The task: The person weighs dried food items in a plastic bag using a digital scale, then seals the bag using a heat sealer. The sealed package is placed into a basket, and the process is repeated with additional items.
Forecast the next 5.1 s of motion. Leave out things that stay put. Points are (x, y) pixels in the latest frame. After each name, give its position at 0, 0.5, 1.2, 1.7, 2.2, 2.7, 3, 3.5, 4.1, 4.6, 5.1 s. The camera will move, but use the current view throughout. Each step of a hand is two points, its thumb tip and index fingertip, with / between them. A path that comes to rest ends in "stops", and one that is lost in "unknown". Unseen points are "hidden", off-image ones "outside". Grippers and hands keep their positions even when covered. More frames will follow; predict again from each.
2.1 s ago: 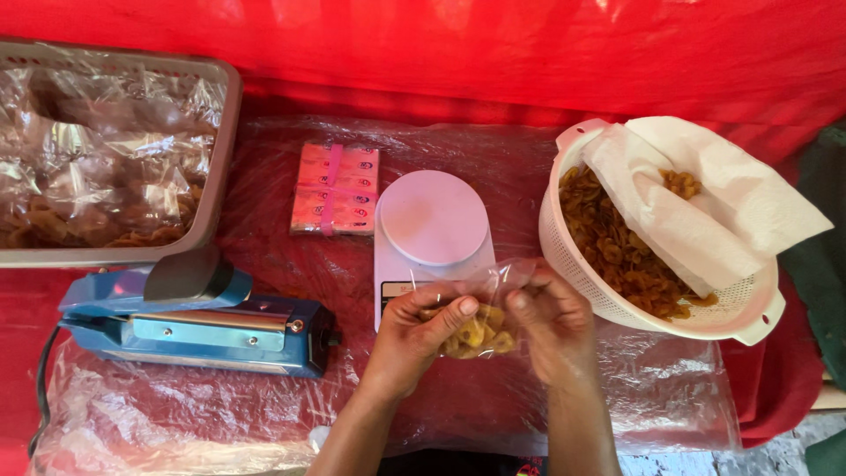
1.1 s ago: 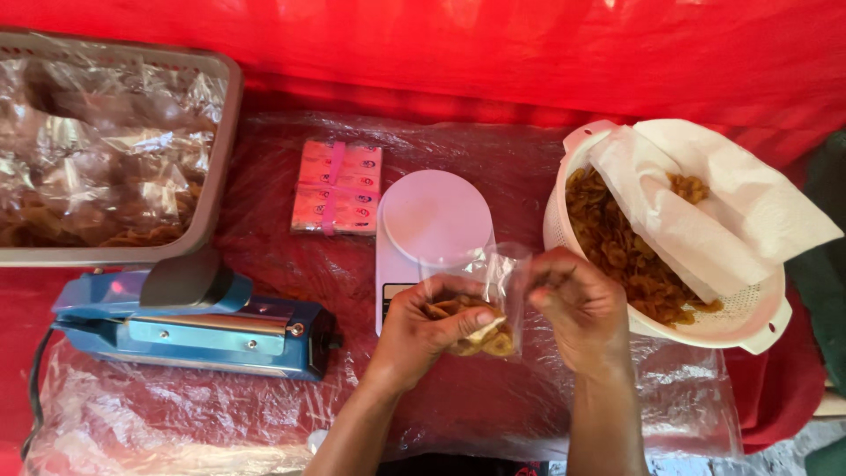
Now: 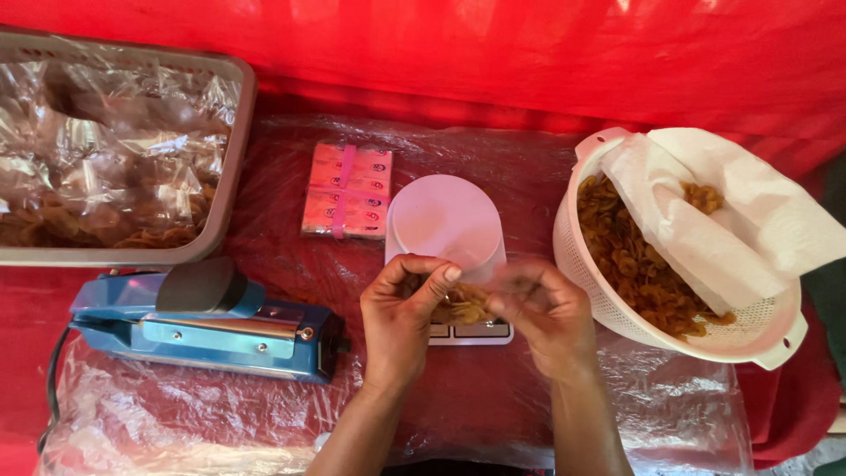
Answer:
clear plastic bag of dried chips: (465, 297) (471, 294) (476, 300) (474, 305) (465, 334) (472, 375) (456, 327) (378, 295) (246, 315) (250, 322) (253, 320)
left hand: (448, 272)/(445, 271) (434, 263)/(441, 259) (438, 269)/(437, 267) (443, 269)/(441, 268) (444, 279)/(447, 277) (465, 329)/(471, 308) (418, 333)/(392, 263) (344, 320)/(329, 277) (239, 337)/(164, 322) (240, 333)/(167, 321) (243, 330)/(171, 319)
right hand: (496, 299)/(501, 275) (530, 276)/(524, 267) (536, 279)/(539, 278) (531, 275)/(534, 270) (543, 262)/(496, 263) (467, 317)/(436, 334) (487, 286)/(456, 281) (395, 253)/(373, 258) (252, 251)/(249, 250) (250, 248)/(242, 245) (256, 248)/(245, 252)

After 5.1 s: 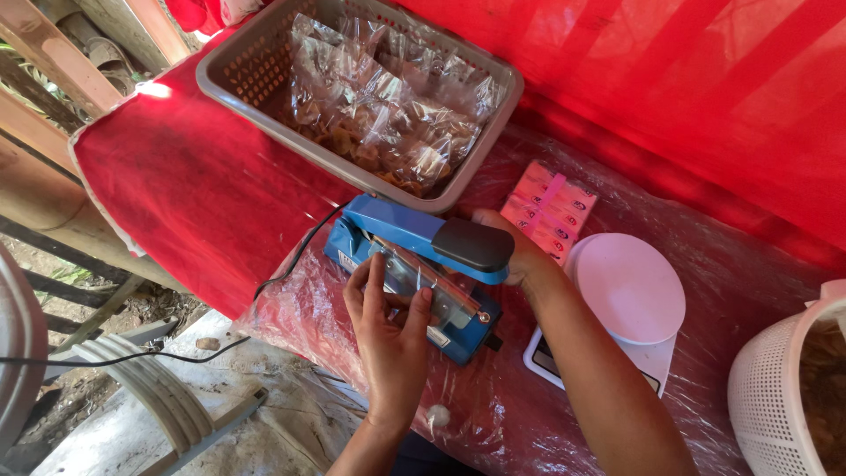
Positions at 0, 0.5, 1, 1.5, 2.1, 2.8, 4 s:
left hand: (425, 290)/(379, 252) (428, 292)/(380, 252) (429, 292)/(384, 253) (430, 292)/(384, 252) (429, 293)/(380, 252) (430, 292)/(382, 251) (424, 293)/(401, 259)
right hand: (447, 225)/(432, 224) (460, 229)/(459, 207) (401, 218)/(385, 185) (436, 267)/(405, 236) (436, 280)/(404, 241) (442, 281)/(408, 243) (445, 281)/(409, 242)

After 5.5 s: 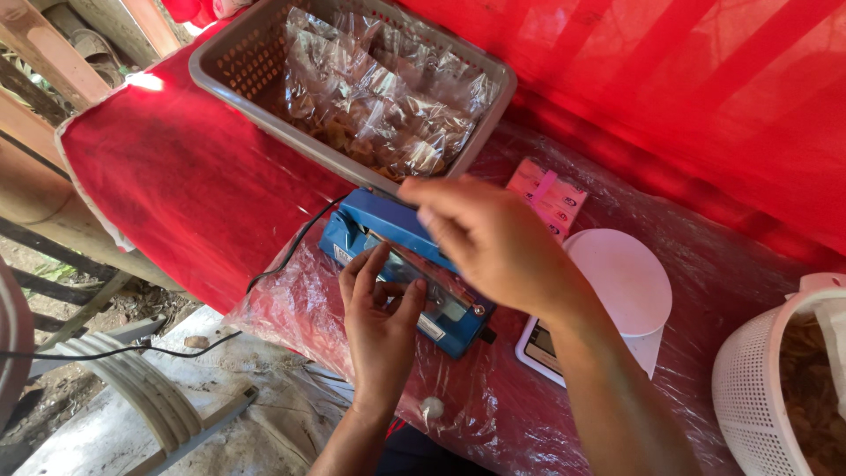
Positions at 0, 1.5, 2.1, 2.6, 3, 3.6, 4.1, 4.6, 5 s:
right hand: (428, 221)/(408, 196) (460, 236)/(451, 220) (416, 200)/(391, 158) (438, 264)/(407, 229) (445, 276)/(412, 237) stops

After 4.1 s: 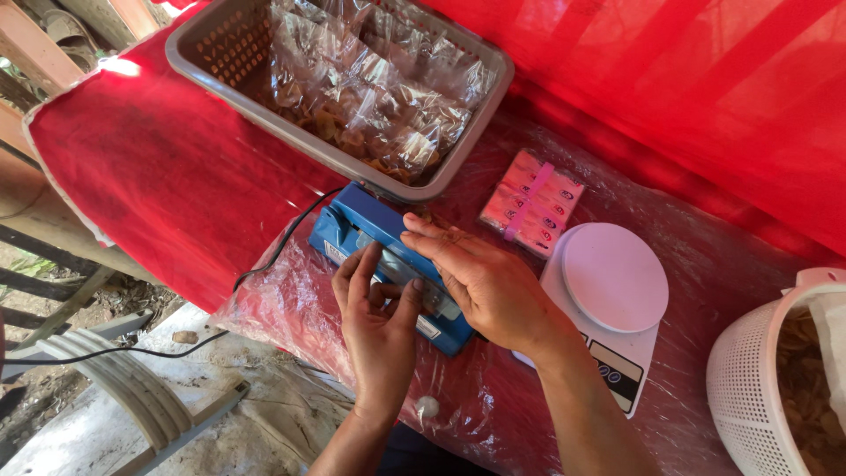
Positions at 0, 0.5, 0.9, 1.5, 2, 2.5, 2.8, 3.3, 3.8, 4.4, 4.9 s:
clear plastic bag of dried chips: (406, 270) (406, 269) (406, 270) (407, 269) (409, 268) (480, 297) (628, 379) (738, 299) (735, 312) (728, 313) (708, 307)
left hand: (418, 284)/(381, 243) (419, 283)/(380, 242) (418, 283)/(381, 241) (418, 282)/(381, 241) (420, 282)/(384, 241) (507, 302)/(490, 264) (618, 342)/(656, 309) (688, 328)/(693, 294) (696, 314)/(697, 309) (697, 322)/(699, 308) (682, 313)/(686, 304)
right hand: (441, 273)/(409, 235) (443, 273)/(409, 233) (442, 273)/(409, 234) (444, 274)/(409, 233) (443, 268)/(409, 228) (613, 217)/(617, 176) (695, 396)/(643, 303) (680, 332)/(699, 308) (710, 329)/(708, 310) (703, 335)/(696, 314) (694, 325)/(683, 305)

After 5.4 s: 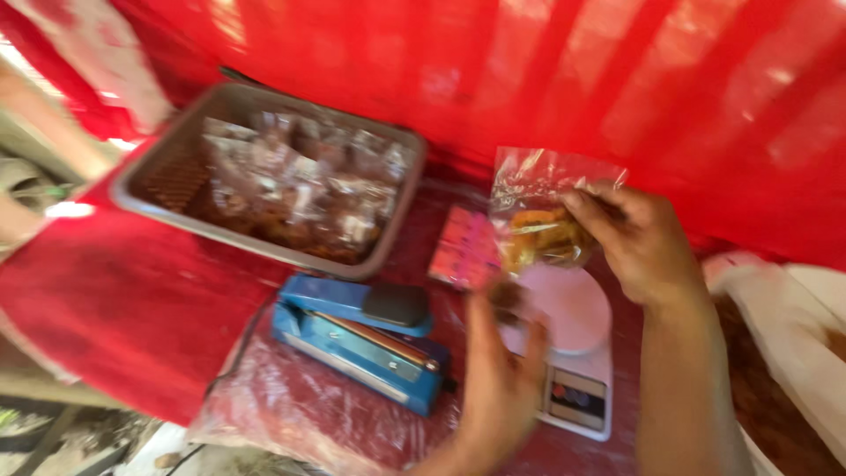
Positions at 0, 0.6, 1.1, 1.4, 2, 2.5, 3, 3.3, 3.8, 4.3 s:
clear plastic bag of dried chips: (545, 218) (218, 153) (192, 172) (192, 172) (192, 172) (192, 172) (192, 172) (192, 172) hidden hidden
empty clear plastic bag: hidden hidden hidden hidden hidden hidden hidden (500, 276) (582, 259) (606, 261)
left hand: (537, 305)/(511, 263) (303, 236)/(302, 208) (290, 223)/(288, 199) (378, 230)/(380, 200) (537, 317)/(547, 282) (547, 336)/(558, 301) (550, 341)/(566, 313) (535, 332)/(535, 296) (481, 249)/(539, 257) (557, 266)/(561, 271)
right hand: (573, 201)/(560, 200) (257, 132)/(250, 134) (250, 174)/(239, 170) (406, 180)/(420, 189) (483, 266)/(475, 260) (489, 274)/(468, 260) (466, 279)/(467, 277) (477, 282)/(491, 273) (634, 280)/(624, 283) (643, 288)/(635, 291)

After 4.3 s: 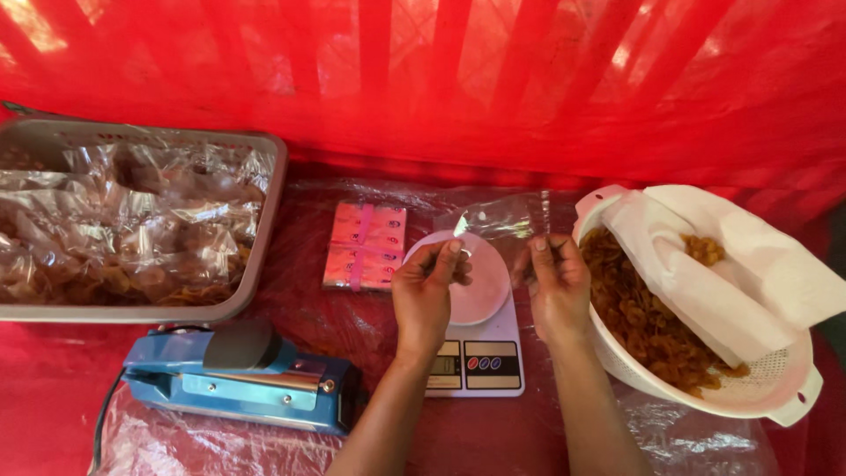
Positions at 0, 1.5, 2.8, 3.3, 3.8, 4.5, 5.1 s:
empty clear plastic bag: (500, 227) (474, 257) (491, 285) (497, 294) (521, 310) (531, 304) (532, 306)
left hand: (456, 246)/(462, 248) (454, 259)/(441, 282) (458, 287)/(462, 268) (526, 349)/(468, 229) (540, 320)/(495, 247) (534, 329)/(537, 277) (532, 328)/(539, 287)
right hand: (538, 243)/(534, 247) (493, 276)/(511, 257) (516, 280)/(520, 273) (526, 286)/(536, 279) (546, 278)/(559, 277) (684, 296)/(659, 267) (644, 296)/(639, 286)

